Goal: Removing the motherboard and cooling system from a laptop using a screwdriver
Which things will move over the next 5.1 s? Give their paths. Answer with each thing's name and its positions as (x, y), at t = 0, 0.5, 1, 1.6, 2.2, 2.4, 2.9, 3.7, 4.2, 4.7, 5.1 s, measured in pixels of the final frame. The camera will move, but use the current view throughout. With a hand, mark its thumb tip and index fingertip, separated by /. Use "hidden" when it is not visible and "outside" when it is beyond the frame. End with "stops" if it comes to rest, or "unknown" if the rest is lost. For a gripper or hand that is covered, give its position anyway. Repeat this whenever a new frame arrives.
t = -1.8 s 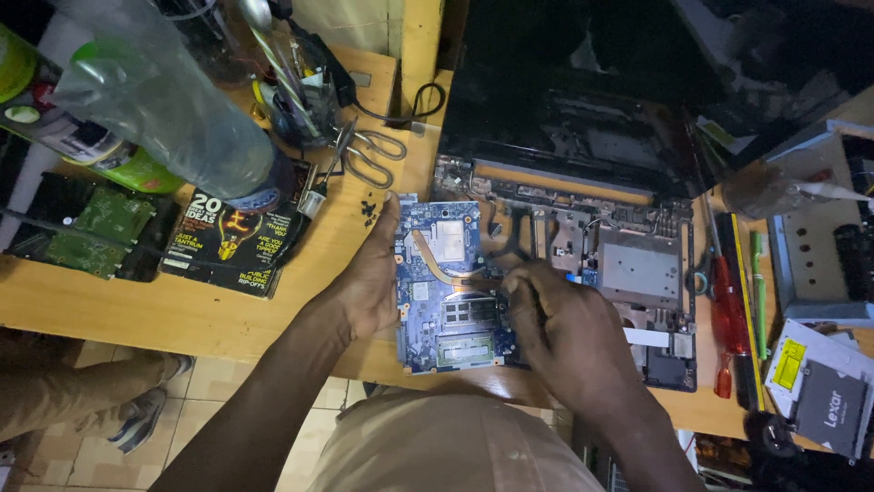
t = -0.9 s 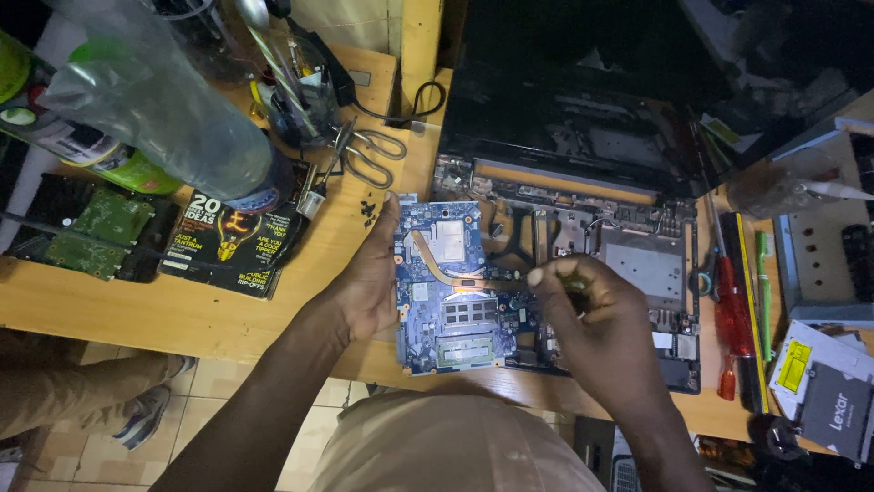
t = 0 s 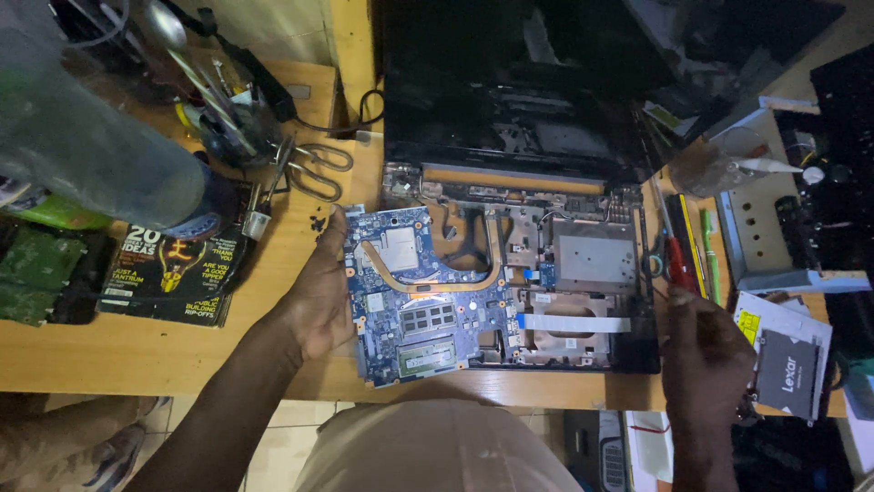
small yellow-green screwdriver: (616, 280) (627, 286) hidden hidden hidden hidden hidden (597, 255) stops
left hand: (338, 208)/(407, 238) (340, 205)/(401, 234) (336, 207)/(401, 234) (336, 207)/(392, 231) (352, 191)/(384, 227) (347, 194)/(385, 228) (343, 192)/(386, 225) (330, 208)/(400, 238) (330, 209)/(404, 239) (340, 198)/(385, 231) (335, 197)/(389, 232)
right hand: (684, 297)/(668, 295) (631, 311)/(623, 286) (619, 306)/(615, 273) (641, 310)/(640, 274) (593, 241)/(606, 238) (586, 250)/(603, 242) (581, 230)/(590, 236) (439, 294)/(435, 279) (441, 295)/(438, 280) (437, 289)/(434, 269) (464, 250)/(476, 240)

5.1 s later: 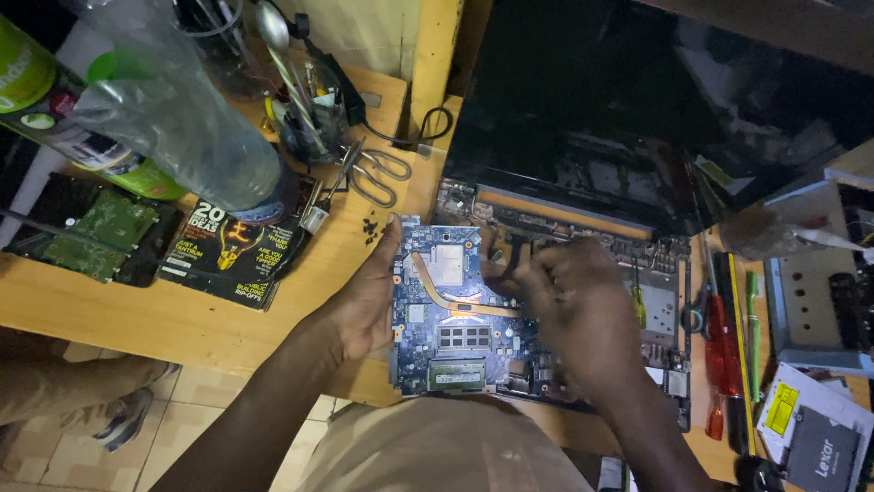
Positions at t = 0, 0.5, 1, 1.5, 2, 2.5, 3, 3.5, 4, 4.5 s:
copper heat pipe heatsink: (472, 309) (476, 310) (474, 310) (504, 308) (592, 319) (606, 323) (633, 310) (626, 306) (620, 303) (619, 305)
left hand: (407, 211)/(442, 249) (408, 213)/(449, 256) (409, 210)/(437, 252) (400, 217)/(454, 249) (403, 217)/(450, 245) (403, 219)/(452, 258) (407, 218)/(451, 261) (404, 218)/(452, 269) (405, 219)/(458, 264) (402, 217)/(447, 261)
right hand: (517, 279)/(527, 270) (551, 273)/(536, 289) (549, 274)/(540, 292) (584, 273)/(562, 288) (689, 314)/(667, 319) (671, 377)/(648, 368) (620, 398)/(624, 353) (601, 402)/(610, 348) (597, 398)/(603, 350) (522, 415)/(556, 359)

